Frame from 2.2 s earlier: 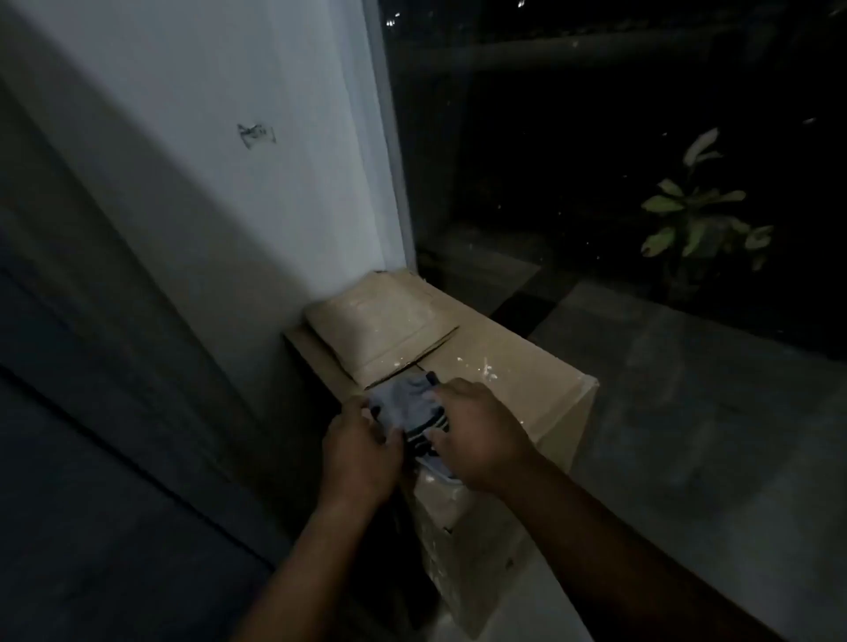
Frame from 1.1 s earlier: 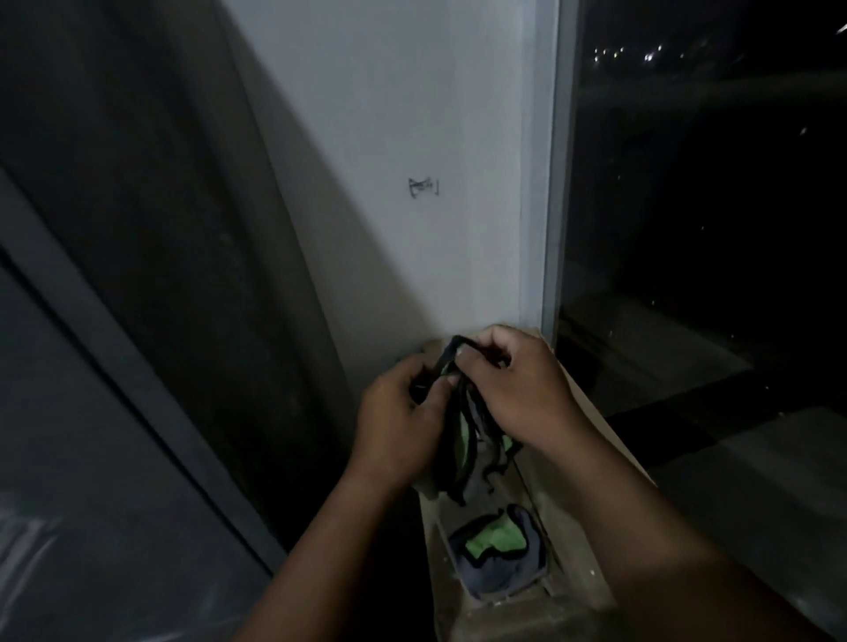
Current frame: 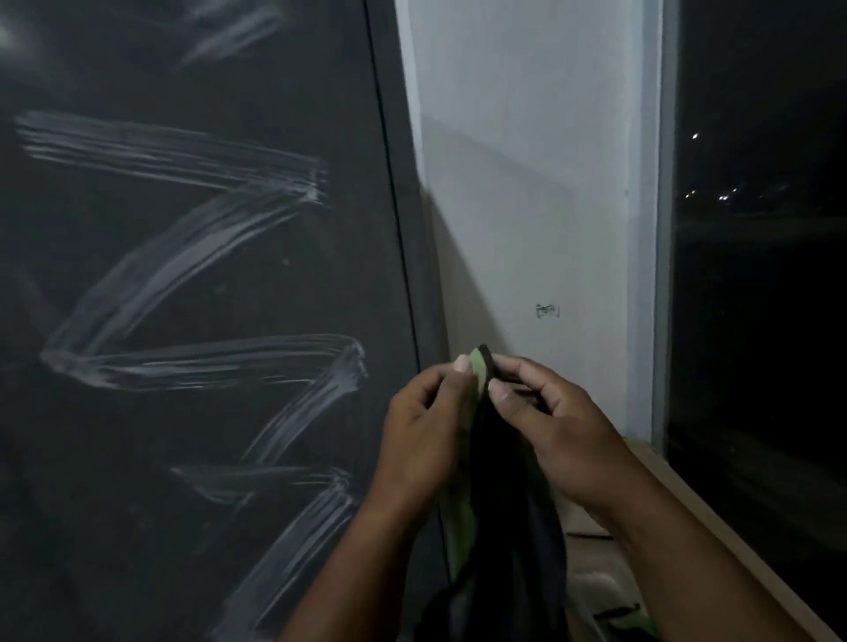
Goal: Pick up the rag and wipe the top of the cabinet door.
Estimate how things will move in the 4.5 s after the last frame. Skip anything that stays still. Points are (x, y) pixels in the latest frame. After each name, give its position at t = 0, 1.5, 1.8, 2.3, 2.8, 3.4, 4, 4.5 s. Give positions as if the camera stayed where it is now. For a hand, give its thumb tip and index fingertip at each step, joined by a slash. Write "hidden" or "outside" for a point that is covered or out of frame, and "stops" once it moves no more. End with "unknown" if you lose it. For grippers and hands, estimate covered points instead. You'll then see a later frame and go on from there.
gray and green rag: (500, 516) (356, 244) (339, 248) (324, 196) (326, 175) (339, 196) (369, 169) (375, 155)
left hand: (469, 364)/(492, 381) outside outside outside outside outside outside outside
right hand: (490, 386)/(473, 359) (281, 1)/outside (282, 3)/outside outside outside outside outside outside

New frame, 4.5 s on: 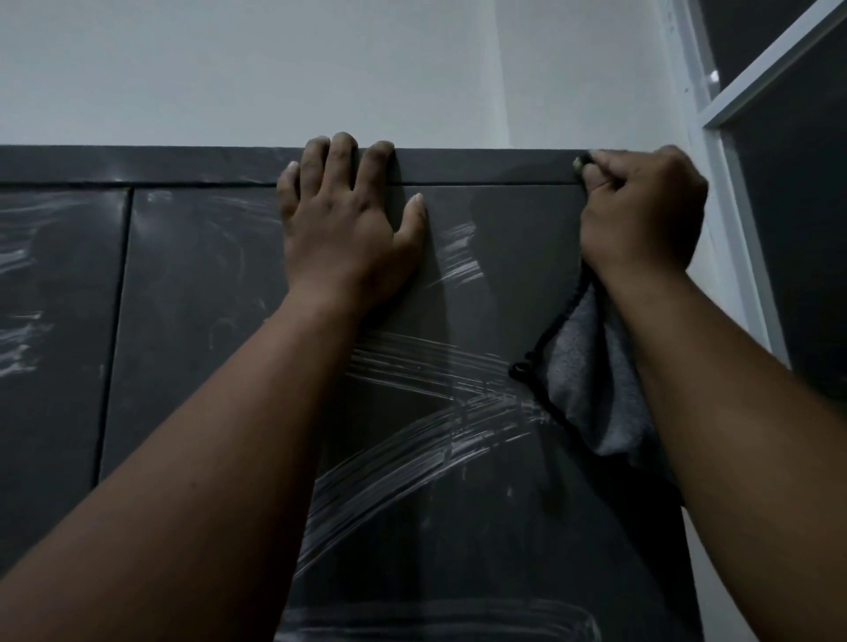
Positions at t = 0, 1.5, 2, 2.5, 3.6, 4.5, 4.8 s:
gray and green rag: (596, 371) (523, 417) (496, 413) (456, 388) (368, 403) (377, 386) (315, 434)
left hand: (415, 194)/(384, 149) (410, 201)/(379, 146) (346, 202)/(319, 139) (311, 197)/(283, 134) (252, 193)/(231, 135) (230, 194)/(228, 135) (227, 194)/(217, 131)
right hand: (592, 154)/(597, 139) (531, 187)/(534, 169) (492, 177)/(496, 166) (453, 160)/(461, 143) (327, 168)/(339, 171) (359, 147)/(377, 145) (280, 198)/(293, 190)

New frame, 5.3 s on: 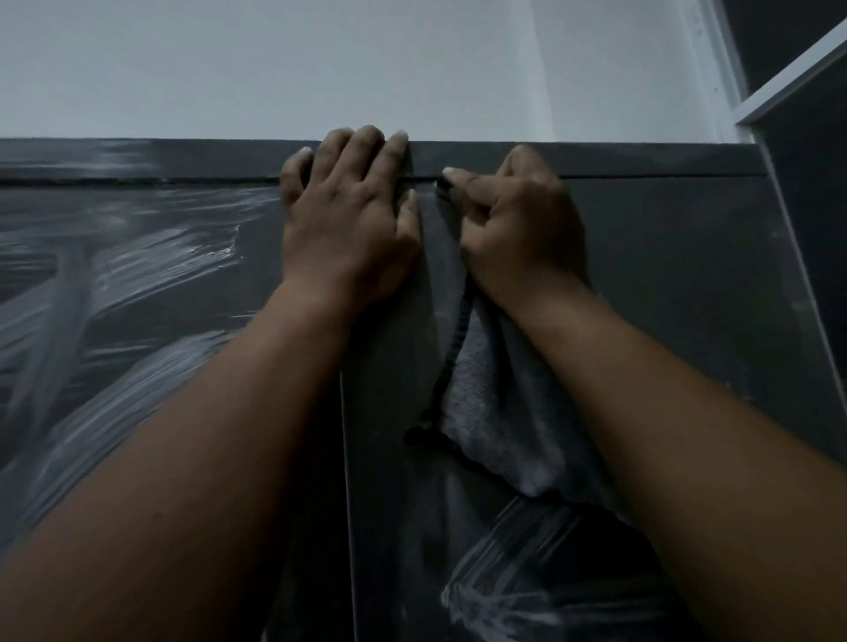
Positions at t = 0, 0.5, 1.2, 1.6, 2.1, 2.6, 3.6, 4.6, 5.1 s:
gray and green rag: (506, 408) (502, 454) (578, 455) (549, 475) (489, 431) (471, 399) (432, 403) (425, 406) (413, 567)
left hand: (407, 186)/(392, 123) (410, 191)/(390, 125) (398, 190)/(391, 126) (367, 185)/(364, 126) (343, 175)/(323, 112) (332, 174)/(326, 118) (294, 181)/(295, 119) (290, 187)/(299, 122) (306, 221)/(294, 161)
right hand: (457, 177)/(452, 175) (458, 220)/(450, 209) (571, 212)/(570, 194) (533, 220)/(533, 203) (466, 186)/(462, 177) (452, 152)/(451, 143) (411, 157)/(413, 146) (393, 168)/(391, 161) (337, 304)/(335, 304)

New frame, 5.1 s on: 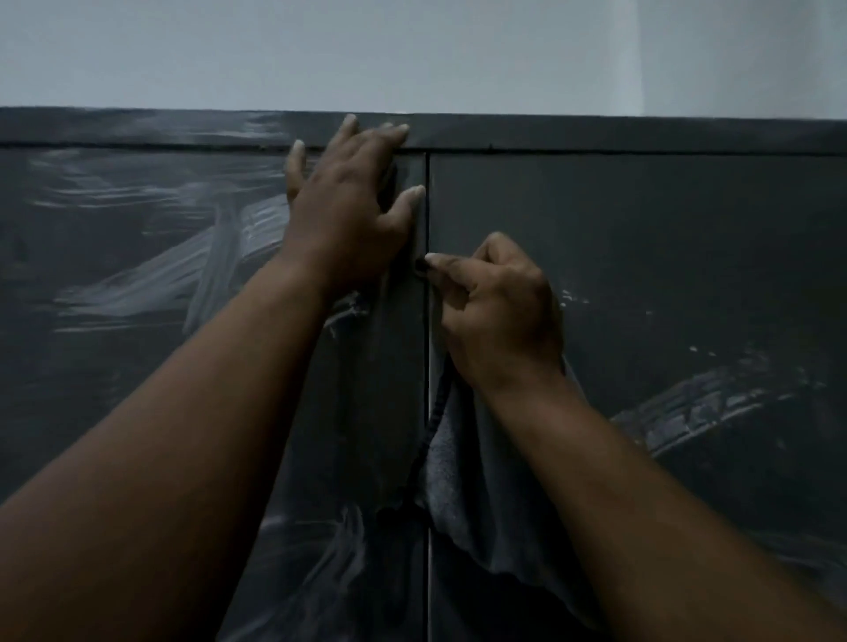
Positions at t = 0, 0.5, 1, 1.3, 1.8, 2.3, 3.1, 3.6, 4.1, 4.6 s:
gray and green rag: (483, 483) (447, 538) (526, 578) (436, 554) (302, 410) (366, 417) (386, 420) (361, 397) (384, 384) (406, 374)
left hand: (411, 188)/(403, 133) (440, 302)/(454, 299) (473, 307)/(480, 282) (428, 258)/(428, 247) (365, 163)/(367, 164) (400, 182)/(404, 186) (419, 194)/(426, 192) (382, 148)/(382, 142) (372, 113)/(374, 113) (416, 112)/(426, 110)
right hand: (434, 262)/(430, 263) (456, 293)/(439, 279) (476, 319)/(479, 307) (454, 281)/(451, 268) (433, 143)/(452, 102) (477, 140)/(477, 101) (479, 151)/(478, 101) (479, 152)/(476, 101) (476, 156)/(478, 105) (466, 167)/(482, 109)

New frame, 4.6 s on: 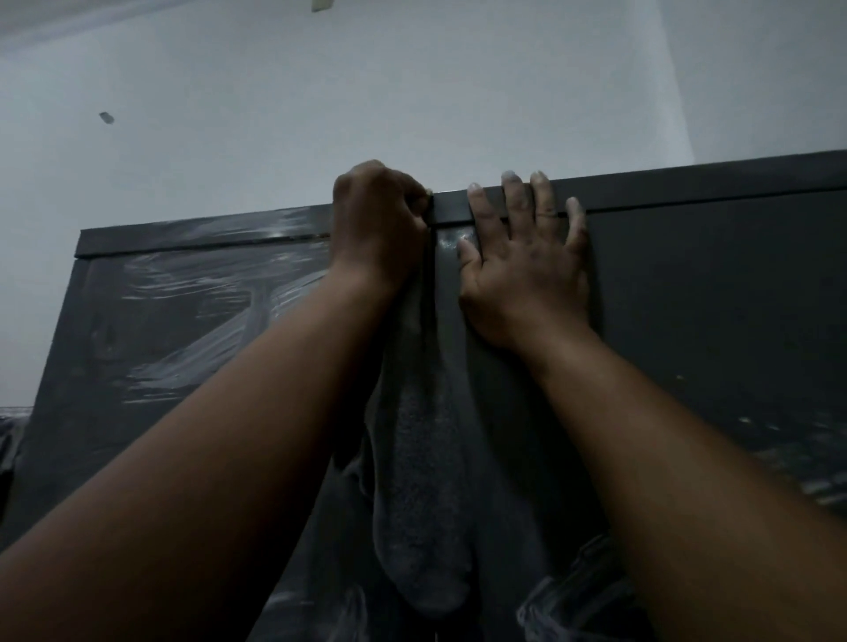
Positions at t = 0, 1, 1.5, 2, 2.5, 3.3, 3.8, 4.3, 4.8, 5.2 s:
gray and green rag: (417, 443) (360, 519) (344, 506) (345, 493) (333, 491) (314, 471) (288, 449) (278, 440) (311, 461) (287, 473)
left hand: (415, 196)/(427, 192) (414, 283)/(414, 279) (365, 268)/(374, 255) (318, 258)/(331, 244) (296, 258)/(313, 253) (278, 240)/(294, 236) (267, 210)/(273, 207) (275, 209)/(288, 213) (326, 226)/(340, 225) (282, 236)/(293, 232)
right hand: (465, 239)/(480, 184) (463, 250)/(481, 190) (449, 270)/(467, 207) (446, 275)/(464, 213) (431, 289)/(449, 227) (370, 274)/(389, 215) (367, 263)/(387, 205) (368, 265)/(386, 207) (370, 271)/(389, 212) (370, 274)/(391, 216)

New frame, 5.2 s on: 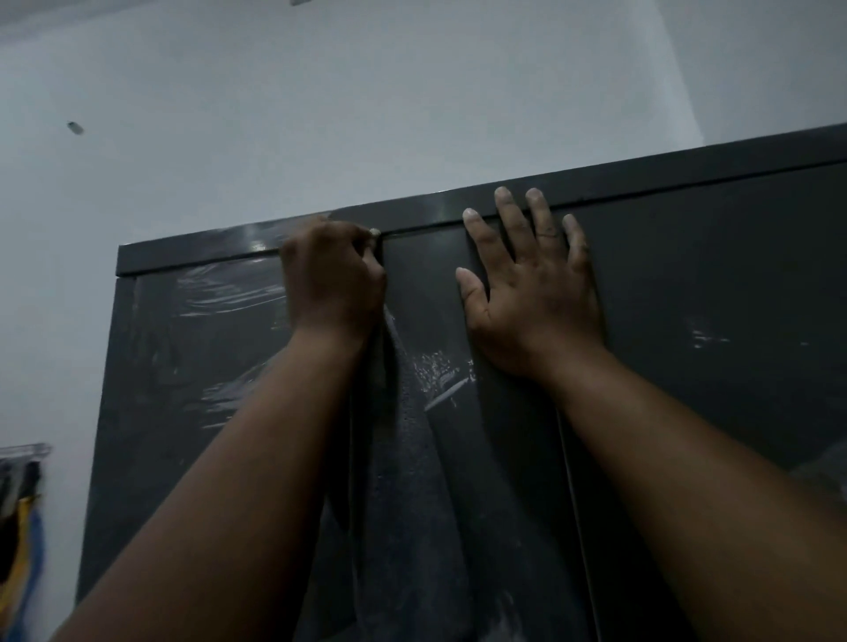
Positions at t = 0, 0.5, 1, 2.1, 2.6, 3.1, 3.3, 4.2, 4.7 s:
gray and green rag: (400, 483) (421, 495) (425, 498) (493, 513) (481, 548) (468, 599) (462, 596) (457, 620) (472, 624)
left hand: (368, 234)/(374, 230) (387, 233)/(391, 232) (423, 243)/(431, 240) (462, 249)/(467, 238) (457, 289)/(460, 274) (439, 345)/(442, 327) (432, 321)/(434, 307) (432, 343)/(434, 328) (434, 354)/(438, 339)
right hand: (465, 267)/(477, 206) (501, 270)/(538, 203) (536, 273)/(549, 212) (538, 286)/(551, 219) (536, 290)/(551, 220) (537, 291)/(552, 221) (538, 289)/(553, 219) (531, 314)/(550, 239) (530, 316)/(549, 241)

